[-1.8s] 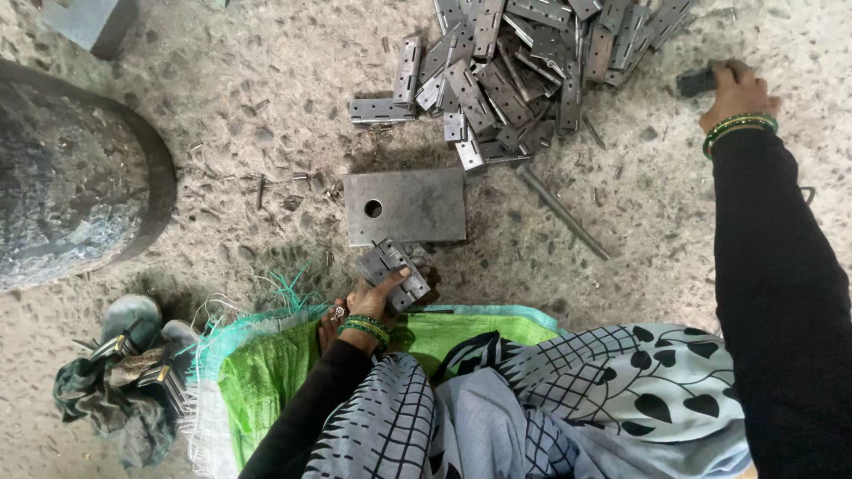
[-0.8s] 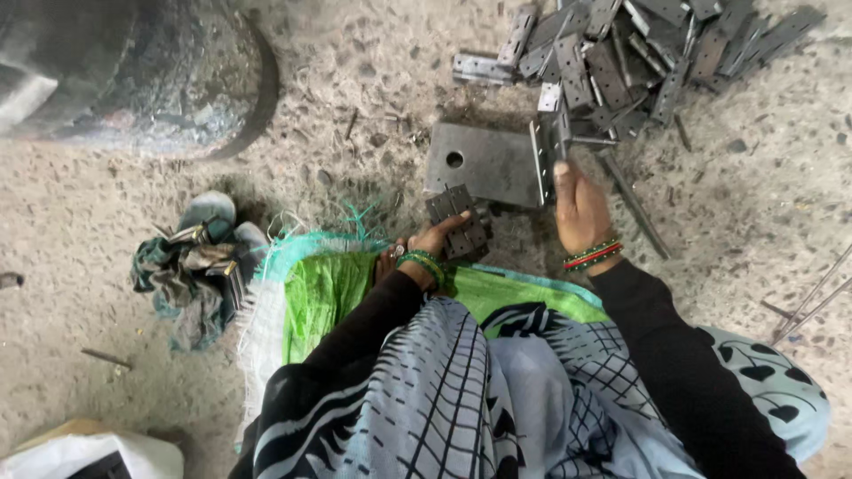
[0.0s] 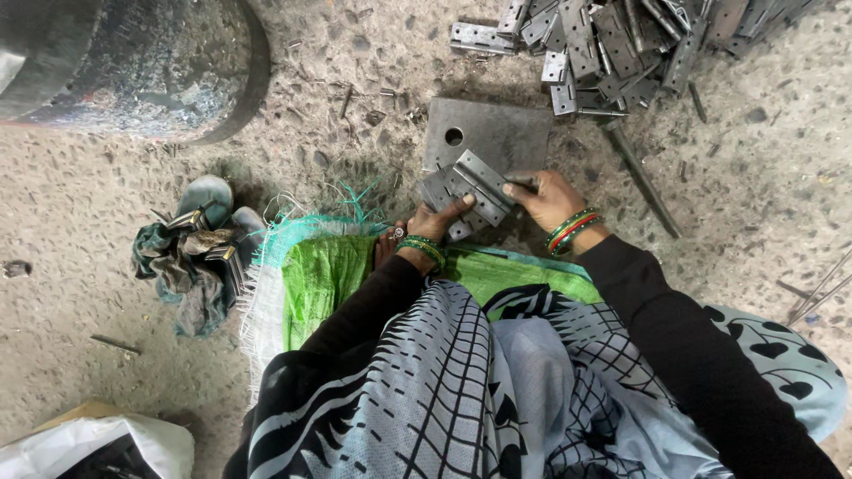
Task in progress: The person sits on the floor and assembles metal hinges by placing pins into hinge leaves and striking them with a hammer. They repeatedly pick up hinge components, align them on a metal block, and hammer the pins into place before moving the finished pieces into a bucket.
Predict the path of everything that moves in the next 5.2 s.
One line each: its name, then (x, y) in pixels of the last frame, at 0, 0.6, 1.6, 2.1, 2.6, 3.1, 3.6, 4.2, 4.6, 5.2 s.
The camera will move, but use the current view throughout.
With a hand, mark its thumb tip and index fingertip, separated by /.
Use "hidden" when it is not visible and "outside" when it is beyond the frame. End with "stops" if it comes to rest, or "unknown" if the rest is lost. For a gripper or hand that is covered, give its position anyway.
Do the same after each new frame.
stack of metal hinges: (450, 202) (451, 195) (449, 197) (447, 192) (453, 192) (450, 195) (446, 192) (437, 186) (451, 197) (452, 195)
metal hinge: hidden (628, 4) (643, 97) (608, 97) (630, 84) (630, 84) (630, 84) (630, 84) (629, 77) (610, 68)
metal hinge: hidden hidden hidden hidden (699, 27) (644, 112) (549, 116) (454, 205) hidden hidden
left hand: (468, 200)/(460, 199) (462, 196)/(453, 196) (448, 184)/(452, 186) (439, 181)/(449, 183) (458, 190)/(457, 189) (454, 186)/(455, 186) (452, 185)/(455, 181) (447, 187)/(453, 186) (461, 189)/(456, 189) (460, 187)/(458, 185)
right hand: (502, 185)/(502, 176) (617, 41)/(633, 16) (625, 112)/(655, 99) (589, 129)/(604, 125) (660, 57)/(718, 30) (631, 132)/(644, 120) (548, 154)/(541, 153) (444, 256)/(453, 202) (592, 85)/(649, 67) (573, 123)/(582, 108)

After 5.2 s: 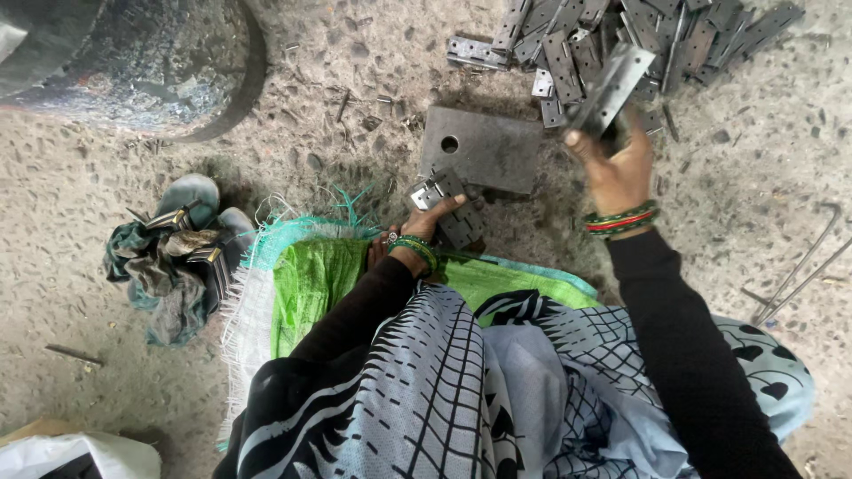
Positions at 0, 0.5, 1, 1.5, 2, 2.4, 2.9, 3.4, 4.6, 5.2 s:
stack of metal hinges: (447, 206) (444, 204) (441, 205) (444, 200) (443, 204) (445, 204) (439, 197) (442, 201) (490, 181) (489, 157)
metal rod hammer: (619, 198) (619, 198) (619, 198) (619, 198) (619, 198) (619, 198) (619, 198) (619, 198) (619, 198) (599, 181)
metal hinge: (610, 90) (462, 178) hidden hidden hidden hidden hidden hidden hidden hidden
metal hinge: (644, 122) (644, 122) (628, 139) (628, 148) (506, 170) (503, 182) (476, 208) (486, 206) (517, 171) hidden
left hand: (457, 198)/(453, 197) (427, 184)/(444, 192) (447, 199)/(443, 195) (448, 195)/(445, 191) (451, 197)/(447, 194) (453, 198)/(450, 197) (456, 199)/(451, 198) (459, 201)/(454, 197) (499, 196)/(487, 182) (503, 181)/(495, 135)
right hand: (573, 141)/(579, 126) (483, 214)/(485, 192) (627, 149)/(641, 107) (629, 152)/(644, 137) (522, 176)/(525, 133) (522, 180)/(529, 163) (476, 218)/(487, 204) (473, 228)/(495, 203) (524, 189)/(531, 177) (603, 195)/(624, 180)

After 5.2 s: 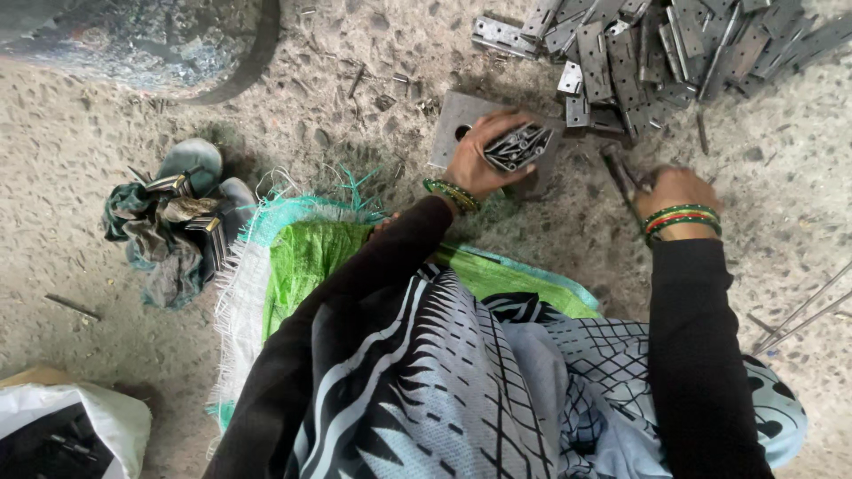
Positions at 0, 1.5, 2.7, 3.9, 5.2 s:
stack of metal hinges: (516, 146) (509, 140) (507, 138) (501, 121) (507, 119)
metal rod hammer: (626, 184) (764, 91) (516, 143) (539, 101) (513, 128)
left hand: (528, 173)/(526, 123) (520, 167)/(524, 121) (518, 165)/(520, 124) (524, 150)/(514, 113) (521, 140)/(513, 111)
right hand: (628, 198)/(651, 185) (700, 174)/(739, 132) (539, 184)/(539, 142) (559, 174)/(552, 191) (547, 159)/(559, 163)

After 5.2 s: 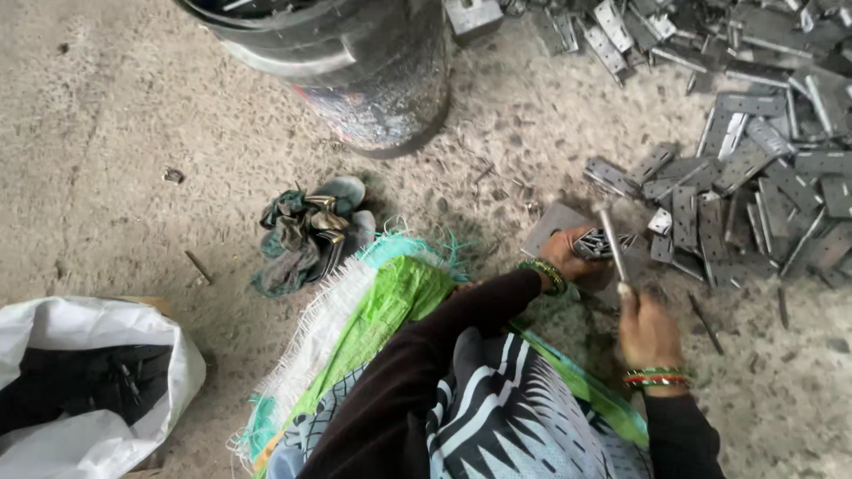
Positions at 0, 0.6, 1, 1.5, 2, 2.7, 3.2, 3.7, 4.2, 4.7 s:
stack of metal hinges: (599, 243) (443, 10) outside hidden hidden hidden hidden hidden hidden hidden
metal rod hammer: (614, 246) (709, 359) (714, 360) (706, 374) (710, 372) (717, 369) stops
metal hinge: (612, 178) (612, 178) (612, 178) (612, 178) (622, 169) (617, 247) (619, 275) (591, 291) (581, 282) (560, 271)
left hand: (606, 264)/(606, 240) (477, 59)/(453, 7) (505, 180)/(500, 158) (528, 196)/(538, 183) (566, 304)/(567, 309) (568, 305)/(577, 318) (565, 295)/(570, 305) (560, 284)/(557, 283) (544, 291)/(544, 294) (550, 293)/(547, 298)
right hand: (629, 284)/(634, 295) (708, 389)/(719, 402) (711, 395)/(726, 383) (735, 375)/(747, 382) (619, 201)/(628, 183) (621, 288)/(625, 253) (591, 305)/(609, 307) (579, 300)/(593, 301) (582, 311)/(581, 312) (653, 253)/(679, 253)

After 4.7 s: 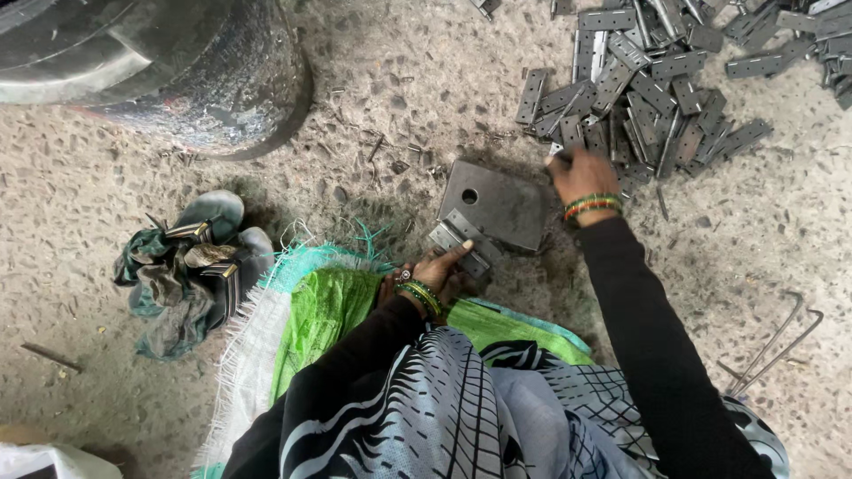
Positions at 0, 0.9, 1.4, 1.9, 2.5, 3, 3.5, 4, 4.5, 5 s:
metal hinge: (560, 161) (516, 214) (485, 224) hidden hidden hidden hidden hidden hidden hidden
metal hinge: hidden (560, 166) (560, 166) (559, 153) (669, 157) (527, 214) (475, 241) (494, 237) hidden hidden
left hand: (466, 249)/(467, 253) (470, 260)/(459, 247) (465, 240)/(459, 250) (479, 252)/(468, 254) (475, 250)/(466, 254) (473, 249)/(451, 253) (476, 245)/(464, 253) (466, 243)/(445, 251) (473, 249)/(453, 246) (476, 249)/(452, 247)
right hand: (546, 173)/(568, 164) (527, 226)/(520, 191) (497, 245)/(498, 236) (550, 173)/(574, 154) (636, 188)/(669, 157) (529, 226)/(533, 198) (477, 268)/(491, 239) (500, 239)/(503, 236) (588, 162)/(615, 146) (592, 176)/(617, 162)

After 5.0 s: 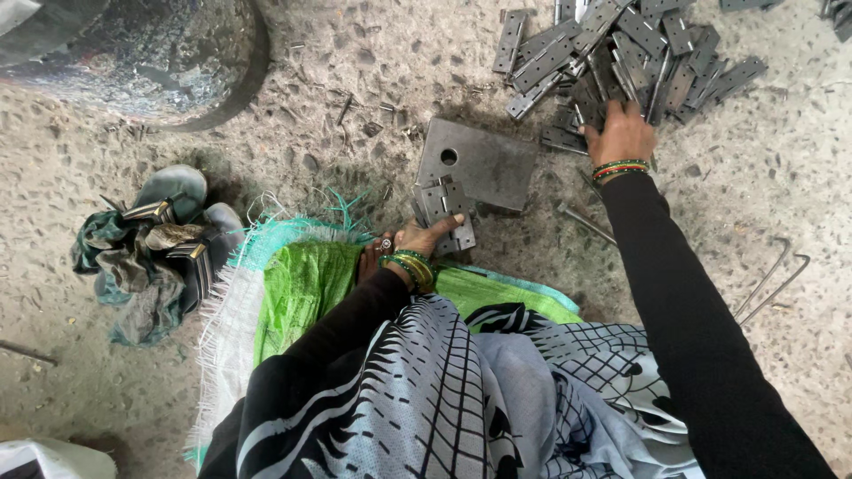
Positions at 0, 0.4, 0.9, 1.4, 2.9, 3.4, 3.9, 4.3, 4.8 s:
metal hinge: (595, 96) (569, 152) (555, 154) (680, 92) (494, 166) (471, 179) hidden hidden hidden
metal hinge: hidden hidden hidden hidden hidden (615, 79) (614, 82) (615, 91) (519, 159)
left hand: (459, 218)/(436, 217) (459, 214)/(422, 218) (450, 215)/(441, 213) (457, 216)/(437, 220) (459, 211)/(418, 219) (444, 199)/(430, 209) (456, 212)/(450, 215) (454, 210)/(446, 216) (447, 207)/(442, 209)
right hand: (583, 131)/(610, 113) (573, 162)/(584, 150) (547, 177)/(563, 160) (661, 138)/(691, 114) (502, 195)/(518, 172) (492, 201)/(495, 196) (607, 113)/(642, 92) (613, 122)/(659, 91) (546, 173)/(571, 148)

